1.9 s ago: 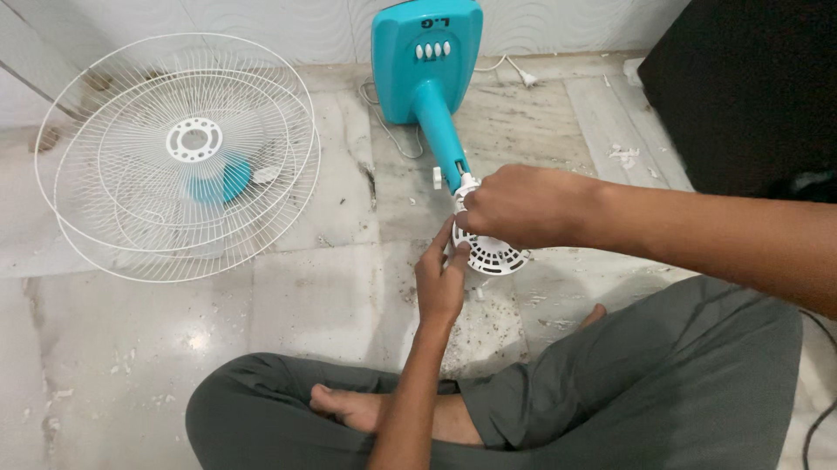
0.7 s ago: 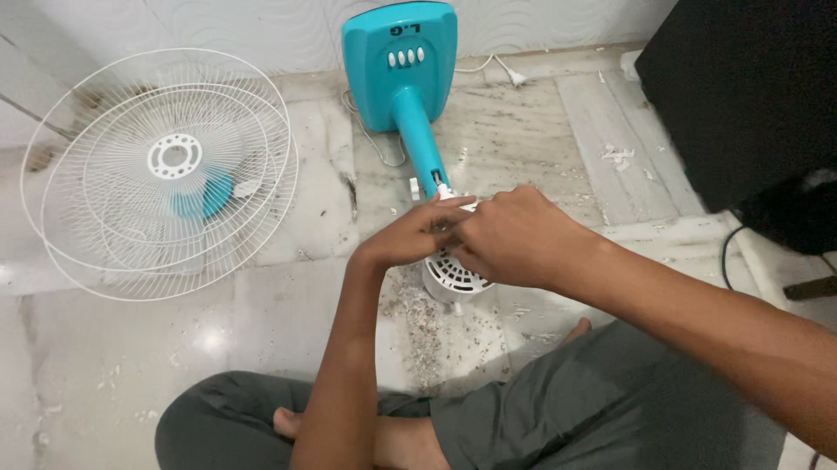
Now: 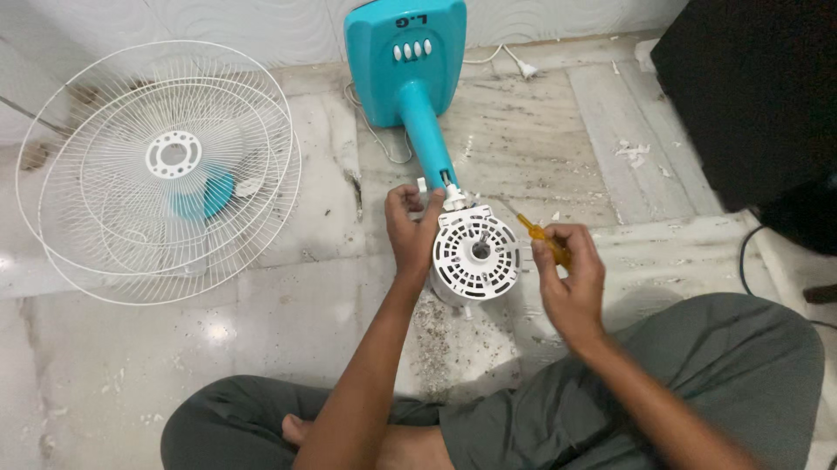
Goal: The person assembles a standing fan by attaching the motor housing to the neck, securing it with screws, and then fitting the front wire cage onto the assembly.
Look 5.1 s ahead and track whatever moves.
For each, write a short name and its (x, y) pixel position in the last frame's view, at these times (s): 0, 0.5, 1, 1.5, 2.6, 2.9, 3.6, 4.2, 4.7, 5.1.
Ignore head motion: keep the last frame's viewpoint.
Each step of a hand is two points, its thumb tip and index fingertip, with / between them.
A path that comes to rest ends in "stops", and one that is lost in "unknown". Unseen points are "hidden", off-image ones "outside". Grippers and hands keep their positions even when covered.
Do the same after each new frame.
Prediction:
teal fan body with white motor housing: (429, 144) (422, 151) (422, 162) stops
yellow-handled screwdriver: (538, 234) (509, 267) (570, 240) (578, 222) (596, 204) (595, 205) (627, 202) (587, 253) (569, 245) (573, 244)
left hand: (441, 194)/(420, 186) (429, 192)/(445, 204) (449, 204)/(459, 202) (454, 199)/(414, 187) (569, 230)/(573, 217) (572, 224)/(570, 210) (574, 218)/(575, 210) (570, 226)/(569, 219) (562, 228)/(567, 218) (564, 229)/(566, 222)
right hand: (534, 243)/(536, 238) (446, 308)/(509, 240) (528, 309)/(553, 221) (552, 301)/(563, 216) (570, 216)/(591, 222) (567, 217)/(588, 224) (642, 222)/(639, 215) (620, 267)/(596, 244) (597, 255)/(569, 226) (598, 251)/(562, 222)

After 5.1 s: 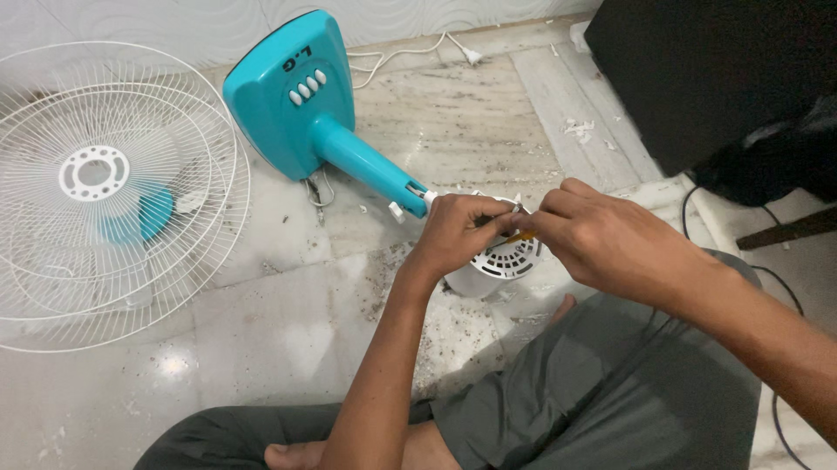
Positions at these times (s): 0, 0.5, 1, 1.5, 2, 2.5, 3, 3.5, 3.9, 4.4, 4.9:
left hand: (514, 220)/(516, 213) (508, 220)/(512, 209) (500, 230)/(510, 214) (508, 226)/(513, 210) (499, 232)/(503, 221) (507, 227)/(514, 209) (507, 222)/(517, 204) (494, 228)/(515, 204) (503, 225)/(507, 215) (499, 221)/(510, 210) (502, 228)/(505, 214)
right hand: (548, 241)/(511, 215) (554, 248)/(521, 227) (534, 234)/(513, 220) (532, 238)/(549, 226) (537, 232)/(497, 226) (525, 238)/(543, 231) (531, 239)/(554, 227) (531, 238)/(525, 222) (534, 226)/(527, 219) (530, 234)/(546, 225) (528, 236)/(520, 225)

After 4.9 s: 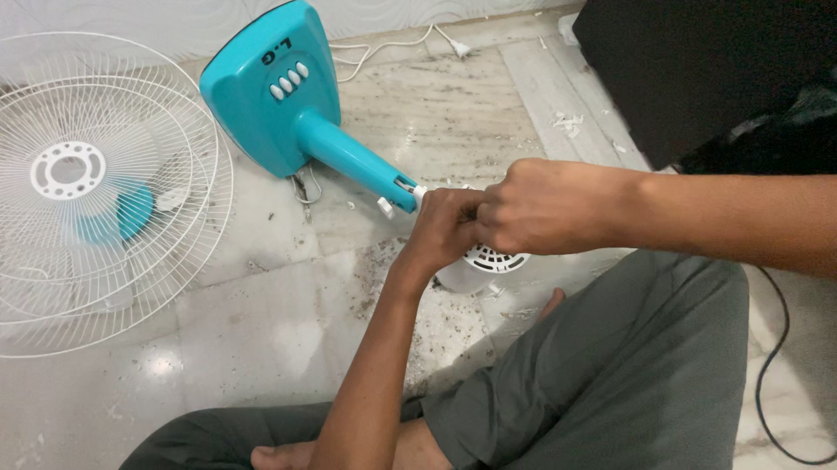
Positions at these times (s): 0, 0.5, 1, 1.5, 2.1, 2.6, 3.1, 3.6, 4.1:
right hand: (514, 229)/(506, 219) (505, 231)/(501, 217) (520, 238)/(487, 237) (513, 234)/(539, 229) (509, 226)/(511, 220) (505, 239)/(500, 214) (516, 220)/(497, 210) (514, 228)/(507, 216) (519, 228)/(490, 215)

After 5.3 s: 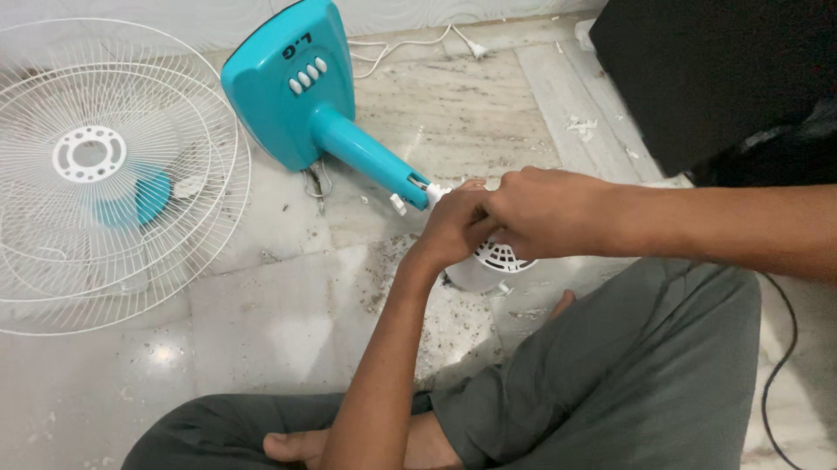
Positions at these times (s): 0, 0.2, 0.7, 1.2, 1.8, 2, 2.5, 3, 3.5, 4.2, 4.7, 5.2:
teal fan body with white motor housing: (371, 155) (371, 155) (371, 155) (364, 150) (368, 150) (380, 148) (417, 132) (404, 134) (399, 126) (401, 129) stops
yellow-handled screwdriver: hidden hidden (517, 220) (530, 179) (508, 178) (519, 188) (523, 213) (502, 190) (468, 177) (475, 168) stops
left hand: (506, 219)/(497, 217) (502, 222)/(499, 217) (477, 186)/(476, 175) (483, 248)/(435, 211) (524, 278)/(434, 214) (512, 287)/(446, 214) (494, 308)/(434, 211) (491, 294)/(436, 217) (485, 290)/(424, 199) (485, 281)/(426, 205) (486, 275)/(409, 195) (487, 275)/(423, 194)
right hand: (509, 242)/(497, 223) (507, 233)/(504, 221) (520, 219)/(544, 213) (524, 184)/(521, 183) (512, 185)/(503, 195) (523, 199)/(511, 204) (526, 219)/(513, 225) (503, 197)/(494, 202) (468, 178)/(462, 187) (477, 166)/(468, 179) (483, 167)/(471, 177) (485, 166)/(471, 178)

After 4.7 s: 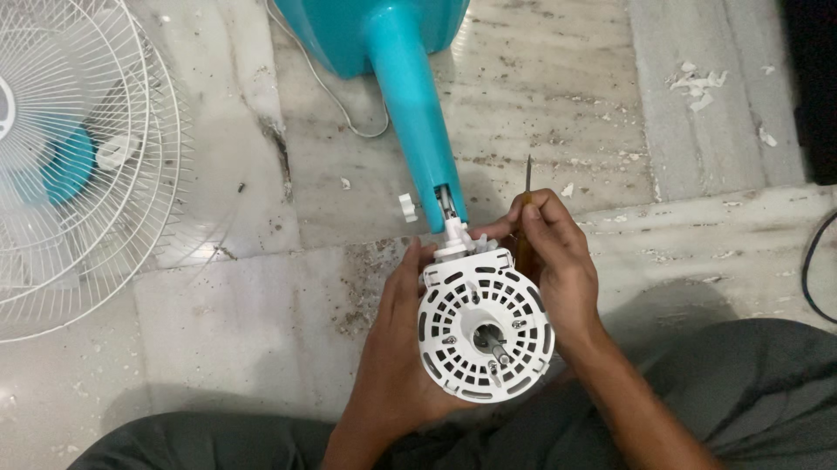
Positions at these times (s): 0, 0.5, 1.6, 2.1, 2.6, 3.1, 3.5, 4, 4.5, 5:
teal fan body with white motor housing: (416, 115) (411, 117) (409, 175) (421, 124) (419, 120) (419, 117) (417, 123) (417, 120) stops
yellow-handled screwdriver: (526, 202) (527, 205) (538, 231) (539, 221) (530, 223) (527, 223) (517, 224) (511, 220) stops
small metal screw: (241, 187) (241, 187) hidden hidden hidden hidden (485, 304) (489, 317) stops
left hand: (506, 385)/(409, 240) (507, 386)/(429, 246) (492, 434)/(410, 273) (256, 222)/(232, 198) (256, 216)/(249, 214) (402, 256)/(403, 233) (480, 325)/(478, 301) (483, 335)/(485, 315) (467, 319)/(484, 307) (479, 335)/(486, 314)
right hand: (532, 203)/(509, 217) (535, 204)/(509, 220) (541, 244)/(521, 242) (530, 235)/(529, 229) (520, 233)/(519, 230) (517, 233)/(515, 232) (513, 236)/(506, 234) (508, 235)/(502, 237) (503, 232)/(497, 236) (501, 233)/(496, 238)

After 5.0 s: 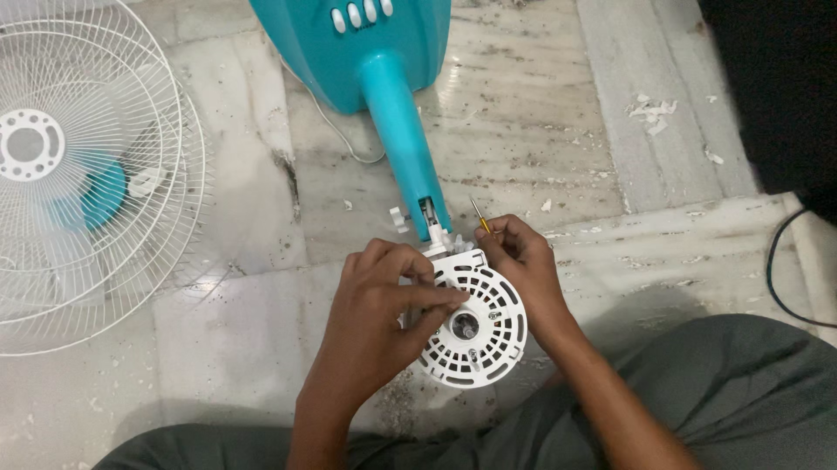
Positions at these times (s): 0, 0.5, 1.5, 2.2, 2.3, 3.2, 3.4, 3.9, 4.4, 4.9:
yellow-handled screwdriver: (484, 225) (484, 225) (485, 224) (531, 227) (543, 236) (501, 307) (498, 303) (487, 306) stops
small metal screw: (466, 298) (464, 292) (453, 298) (453, 313) stops
left hand: (456, 317)/(462, 297) (446, 308)/(471, 288) (445, 319)/(453, 286) (445, 322)/(448, 311) stops
right hand: (479, 234)/(476, 241) (478, 235)/(474, 240) (483, 236)/(479, 237) (526, 241)/(529, 236) (537, 246)/(542, 241) (517, 324)/(495, 297) (515, 316)/(497, 289) (509, 308)/(487, 293) stops

